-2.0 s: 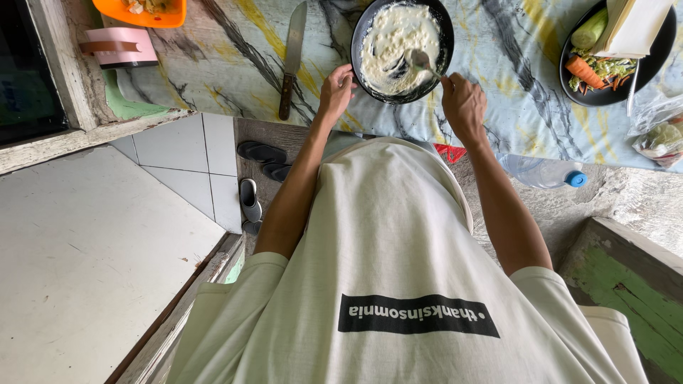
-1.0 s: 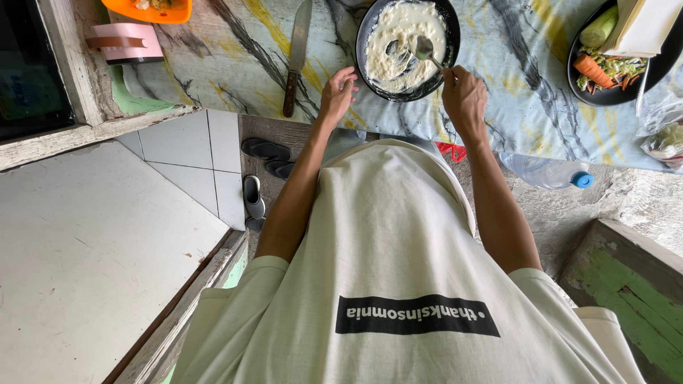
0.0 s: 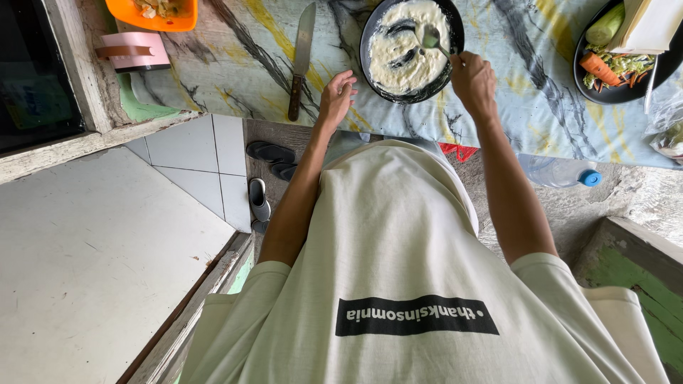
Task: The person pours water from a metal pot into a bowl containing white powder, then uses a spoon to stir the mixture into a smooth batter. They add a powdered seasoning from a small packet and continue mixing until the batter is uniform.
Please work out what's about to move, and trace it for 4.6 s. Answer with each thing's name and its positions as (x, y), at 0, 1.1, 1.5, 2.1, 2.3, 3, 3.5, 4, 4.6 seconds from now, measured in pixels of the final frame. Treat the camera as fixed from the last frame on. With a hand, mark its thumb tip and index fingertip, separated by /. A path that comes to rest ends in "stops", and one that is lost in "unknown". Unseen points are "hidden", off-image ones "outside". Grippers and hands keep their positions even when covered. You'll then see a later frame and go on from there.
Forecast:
metal spoon: (443, 50) (408, 98) (398, 98) (403, 100) (430, 101) (432, 89) (453, 55) (421, 72) (405, 66)
left hand: (349, 82)/(351, 71) (350, 82)/(352, 71) (351, 82)/(353, 71) (350, 82)/(352, 71) (349, 81)/(352, 71) (349, 80)/(351, 69) (349, 81)/(350, 70) (348, 82)/(350, 71) (354, 66)/(353, 57)
right hand: (457, 54)/(455, 66) (420, 102)/(420, 115) (410, 101)/(410, 113) (415, 106)/(415, 116) (439, 105)/(441, 116) (445, 95)/(446, 106) (464, 60)/(466, 75) (437, 76)/(436, 83) (417, 71)/(420, 88)

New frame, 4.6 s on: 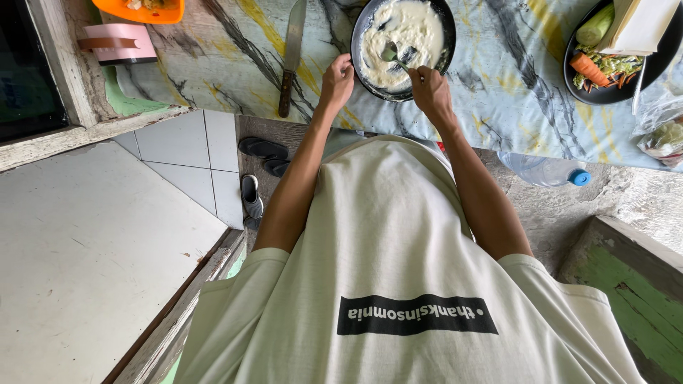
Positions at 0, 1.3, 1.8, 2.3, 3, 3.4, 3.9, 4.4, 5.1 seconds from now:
metal spoon: (401, 64) (421, 67) (424, 39) (407, 28) (425, 83) (428, 60) (428, 73) (415, 54) (432, 54)
right hand: (413, 69)/(416, 86) (433, 75)/(436, 86) (436, 46)/(438, 61) (419, 31)/(427, 45) (435, 90)/(433, 105) (443, 66)/(440, 76) (444, 75)/(445, 85) (430, 58)/(429, 71) (441, 61)/(443, 78)

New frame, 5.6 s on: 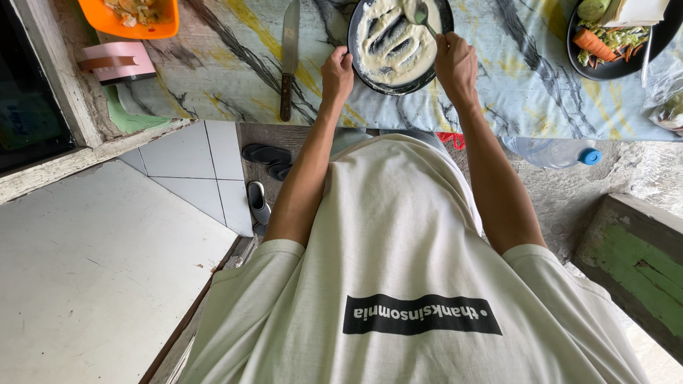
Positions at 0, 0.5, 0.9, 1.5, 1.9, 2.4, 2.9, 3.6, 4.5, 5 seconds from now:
metal spoon: (430, 29) (418, 67) (406, 41) (397, 41) (414, 72) (417, 81) (403, 82) (446, 5) (425, 74) (412, 49)
right hand: (441, 37)/(440, 56) (432, 67)/(433, 78) (419, 47)/(417, 59) (404, 46)/(404, 65) (427, 75)/(427, 85) (429, 86)/(427, 95) (413, 85)/(414, 100) (464, 10)/(464, 17) (440, 73)/(442, 81) (428, 55)/(427, 63)

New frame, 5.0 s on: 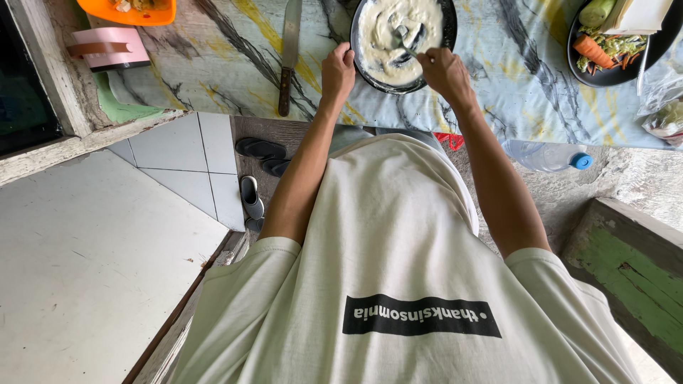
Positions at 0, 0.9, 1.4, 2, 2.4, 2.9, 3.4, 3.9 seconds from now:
metal spoon: (409, 50) (430, 61) (414, 70) (420, 72) (406, 53) (447, 69) (442, 41) (448, 42)
left hand: (352, 49)/(352, 48) (353, 49)/(352, 47) (353, 50)/(352, 44) (352, 52)/(351, 47) (353, 56)/(351, 50) (353, 53)/(352, 48) (353, 51)/(350, 47) (311, 103)/(310, 95)
right hand: (425, 56)/(423, 64) (446, 65)/(441, 71) (428, 72)/(429, 81) (436, 76)/(434, 82) (414, 53)/(414, 63) (456, 71)/(456, 85) (456, 46)/(464, 54) outside

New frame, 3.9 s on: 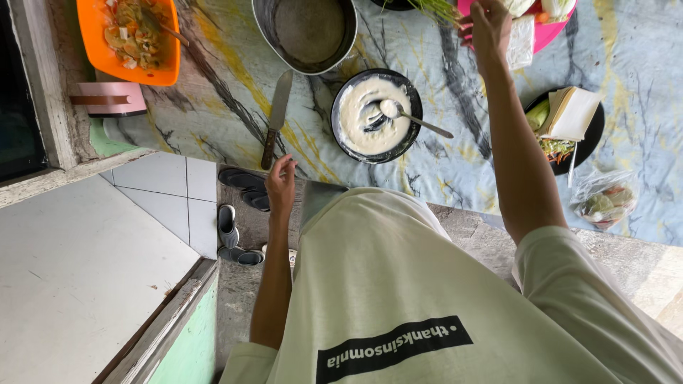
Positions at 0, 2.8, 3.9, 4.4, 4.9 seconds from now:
small red and silver seasoning packet: hidden hidden outside outside (410, 108)
strip of red seasoning sachets: hidden (474, 16) (461, 36) stops
left hand: (290, 165)/(290, 156) (395, 76)/(400, 68) unknown
right hand: (474, 7)/(470, 11) outside (500, 111)/(502, 102) (499, 100)/(500, 91) (432, 120)/(425, 107)

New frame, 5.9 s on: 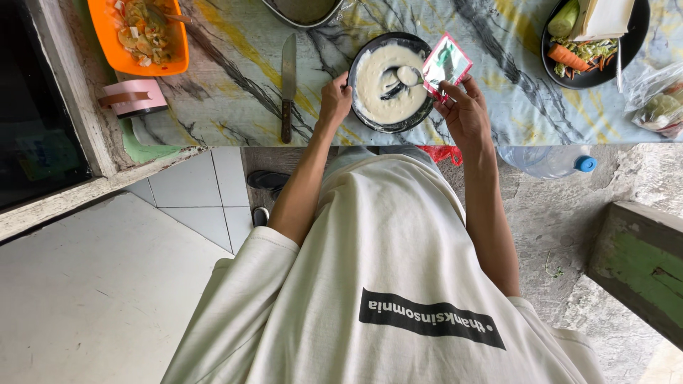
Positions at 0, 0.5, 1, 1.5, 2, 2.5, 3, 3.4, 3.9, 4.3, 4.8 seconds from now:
black bowl of batter: (394, 82) (422, 48) stops
small red and silver seasoning packet: (446, 67) (430, 67) (428, 44) (429, 34) (420, 28) (410, 31) (431, 33) (419, 29) (437, 17) (428, 34) (440, 60)
left hand: (348, 86)/(348, 76) (371, 61)/(364, 40) (414, 33)/(419, 17) (413, 27)/(417, 19) (402, 24)/(405, 17) (395, 27)/(399, 20) (411, 29)/(414, 25) (401, 23)/(403, 18) (418, 9)/(417, 0) (411, 20)/(413, 14) (417, 50)/(421, 45)
right hand: (446, 83)/(449, 73) (436, 72)/(434, 62) (434, 49)/(432, 39) (438, 39)/(437, 34) (429, 32)/(429, 25) (421, 38)/(422, 33) (437, 36)/(438, 36) (425, 33)/(426, 30) (443, 22)/(445, 19) (433, 38)/(433, 36) (447, 57)/(448, 55)

